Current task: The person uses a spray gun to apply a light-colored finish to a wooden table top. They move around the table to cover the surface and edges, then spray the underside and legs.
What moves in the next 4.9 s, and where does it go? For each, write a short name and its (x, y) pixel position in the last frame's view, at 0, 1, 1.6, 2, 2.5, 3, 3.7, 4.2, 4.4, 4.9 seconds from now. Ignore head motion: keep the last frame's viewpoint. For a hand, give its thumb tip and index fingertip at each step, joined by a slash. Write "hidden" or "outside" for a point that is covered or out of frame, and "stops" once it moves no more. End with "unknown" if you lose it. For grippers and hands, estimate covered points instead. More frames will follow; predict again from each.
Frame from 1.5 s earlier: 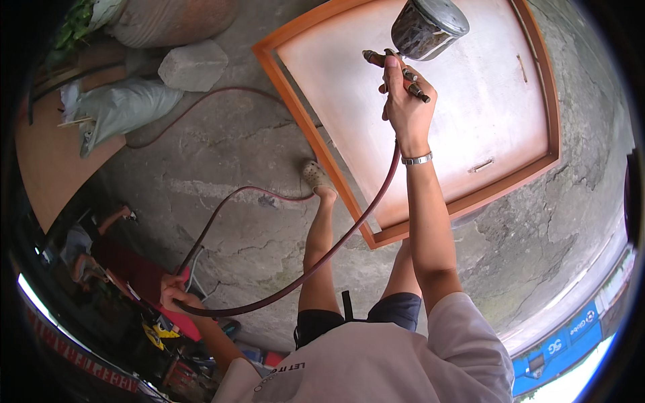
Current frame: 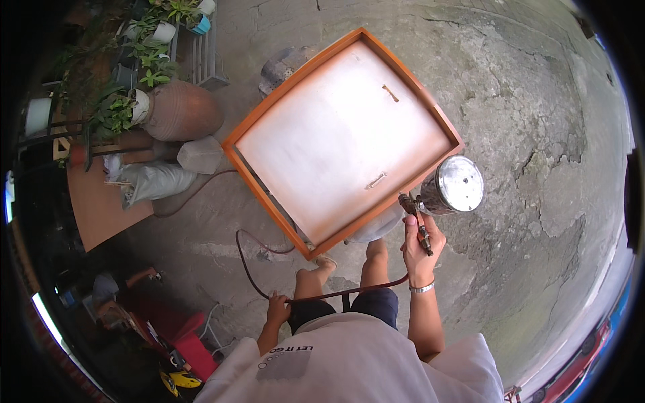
metal spray gun with paint cup: (435, 196) (296, 364) (316, 259) (321, 142) (299, 127) (270, 151) (301, 114) (273, 140) (266, 145) (288, 121)
red air hose: (338, 293) (282, 316) (278, 309) (250, 274) (242, 258) (232, 273) (233, 243) (228, 268) (225, 272) (230, 254)
left hand: (290, 305)/(289, 301) (281, 317)/(276, 319) (225, 304)/(224, 309) (172, 265)/(178, 274) (155, 245)/(166, 255) (148, 243)/(159, 254) stops
right hand: (411, 216)/(413, 212) (280, 360)/(291, 343) (297, 273)/(310, 264) (306, 153)/(311, 163) (289, 136)/(292, 146) (259, 166)/(264, 171) (289, 117)/(291, 128) (262, 151)/(265, 160) (255, 158)/(259, 165) (276, 130)/(280, 140)

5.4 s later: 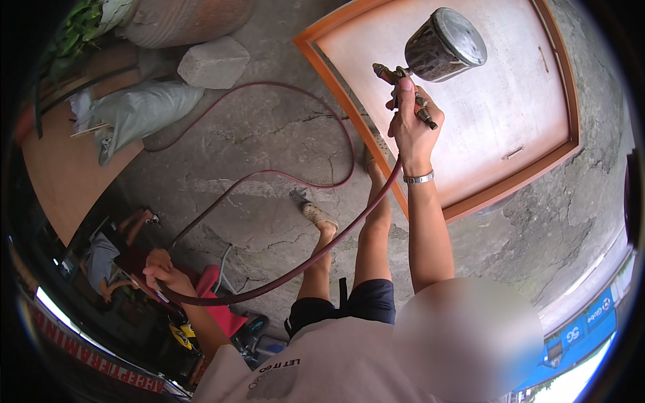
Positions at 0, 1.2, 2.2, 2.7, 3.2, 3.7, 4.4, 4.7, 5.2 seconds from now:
metal spray gun with paint cup: (425, 60) (402, 62) (399, 60) (471, 35) (432, 50) (434, 73) (404, 46) (408, 54) (437, 74)
red air hose: (297, 271) (296, 278) (292, 279) (299, 239) (301, 267) (325, 258) (316, 272) (316, 277) (313, 267)
left hand: (145, 266)/(166, 269) (147, 269)/(167, 271) (146, 270)/(165, 273) (154, 263)/(171, 269) (155, 265)/(172, 268) (177, 252)/(187, 257) (189, 273)/(193, 272) (196, 269)/(200, 266) (183, 267)/(189, 268)
right hand: (401, 78)/(393, 86) (378, 83)/(373, 92) (376, 79)/(369, 85) (450, 36)/(434, 55) (409, 63)/(399, 77) (419, 72)/(414, 74) (387, 53)/(392, 59) (395, 74)/(398, 77) (422, 64)/(412, 66)

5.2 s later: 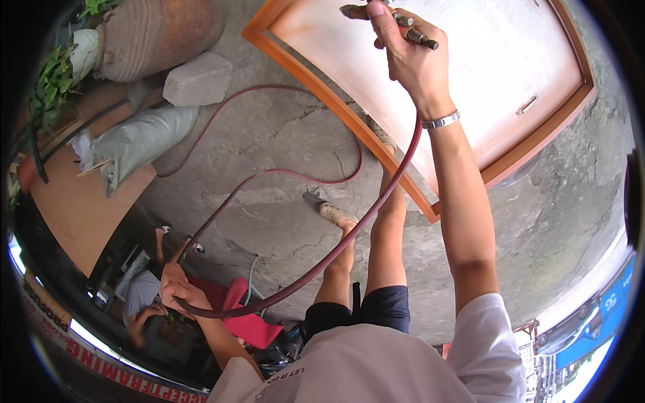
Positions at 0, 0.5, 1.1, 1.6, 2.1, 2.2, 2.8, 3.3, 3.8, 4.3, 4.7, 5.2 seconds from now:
metal spray gun with paint cup: (395, 16) (426, 11) (342, 25) outside (357, 10) outside outside (350, 30) (475, 1) outside hidden hidden
red air hose: (312, 273) (305, 263) (295, 296) (300, 250) (291, 291) (300, 268) (336, 225) (275, 296) (266, 261) (303, 245) (372, 134) (354, 142)
left hand: (170, 285)/(184, 286) (168, 284)/(182, 287) (154, 286)/(172, 283) (153, 279)/(169, 277) (146, 276)/(163, 276) (151, 265)/(164, 271) (147, 230)/(164, 239) (136, 241)/(152, 244) (137, 230)/(150, 236) (144, 198)/(153, 213) (194, 163)/(177, 199) (185, 140)/(180, 170)
right hand: (367, 8)/(365, 19) outside (324, 54)/(336, 64) outside/(406, 1) (340, 32)/(345, 44) outside/(381, 10) outside (330, 65)/(338, 75) (440, 6)/(429, 35) outside/(423, 15) unknown

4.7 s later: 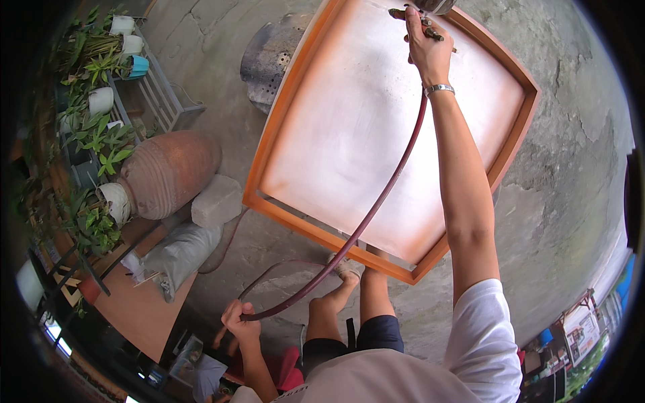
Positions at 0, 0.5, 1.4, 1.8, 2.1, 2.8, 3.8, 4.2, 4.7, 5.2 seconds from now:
metal spray gun with paint cup: (423, 12) (454, 91) (443, 360) outside outside outside (526, 375) (542, 354) (545, 366) outside
red air hose: (343, 252) (339, 250) (312, 301) (297, 310) outside outside (481, 381) (494, 369) (471, 384) outside
left hand: (246, 299)/(241, 315) (236, 285)/(236, 297) (252, 282)/(254, 271) (240, 279)/(239, 270) (243, 286)/(243, 290) (334, 335)/(323, 334) (395, 334)/(387, 336) (469, 349)/(462, 346) outside outside
right hand: (406, 10)/(406, 33) outside/(415, 9) (395, 366)/(403, 347) outside outside outside (520, 375)/(520, 369) (535, 355)/(534, 351) (536, 369)/(538, 362) outside

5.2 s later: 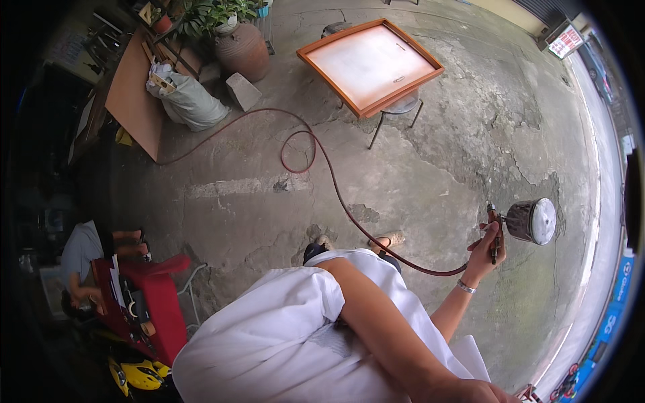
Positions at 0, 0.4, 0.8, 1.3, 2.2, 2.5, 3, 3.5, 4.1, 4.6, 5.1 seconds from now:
metal spray gun with paint cup: (515, 222) (466, 198) (394, 118) (320, 72) (251, 81) (234, 77) (258, 100) (309, 150) (300, 124) (329, 139) (314, 122)
red air hose: (336, 186) (273, 198) (247, 174) (210, 130) (197, 80) (215, 114) (224, 140) (268, 127) (262, 116) (275, 116) (266, 114)
left hand: outside outside (133, 397)/outside (55, 131)/(50, 150) (207, 82)/(210, 79) (214, 105)/(219, 104) (221, 125)/(224, 122) (278, 83)/(274, 81) (280, 64)/(279, 69) (278, 73)/(274, 75) (274, 65)/(273, 70)
right hand: (495, 222)/(493, 213) (440, 206)/(438, 199) (373, 133)/(375, 132) (298, 88)/(307, 92) (237, 83)/(248, 86) (224, 72)/(235, 81) (250, 93)/(261, 105) (307, 142)/(315, 154) (294, 119)/(301, 127) (326, 132)/(331, 140) (309, 117)/(316, 123)

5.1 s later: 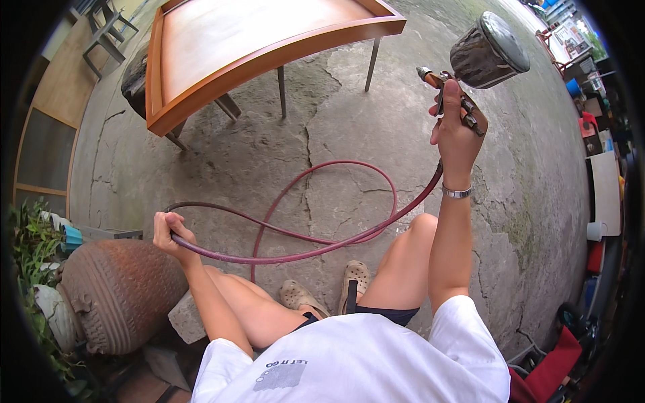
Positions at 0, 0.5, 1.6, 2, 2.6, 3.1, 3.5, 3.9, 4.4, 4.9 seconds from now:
metal spray gun with paint cup: (471, 69) (380, 88) (465, 73) (380, 99) (486, 59) (445, 70) (414, 73) (472, 61) (456, 77) (375, 93)
red air hose: (307, 255) (289, 284) (305, 264) (293, 288) (308, 229) (301, 259) (299, 270) (320, 231) (314, 258) (287, 280)
left hand: (167, 210)/(177, 223) (152, 227)/(168, 232) (175, 218)/(187, 226) (163, 225)/(178, 228) (203, 217)/(202, 231) (169, 223)/(181, 230) (175, 221)/(186, 227) (207, 215)/(201, 218) (186, 225)/(181, 220) (161, 245)/(162, 232)
right hand: (447, 80)/(435, 86) (350, 137)/(348, 133) (442, 86)/(430, 91) (358, 141)/(356, 140) (462, 60)/(455, 61) (423, 83)/(413, 88) (390, 100)/(385, 107) (451, 67)/(443, 70) (435, 86)/(424, 91) (342, 128)/(345, 132)

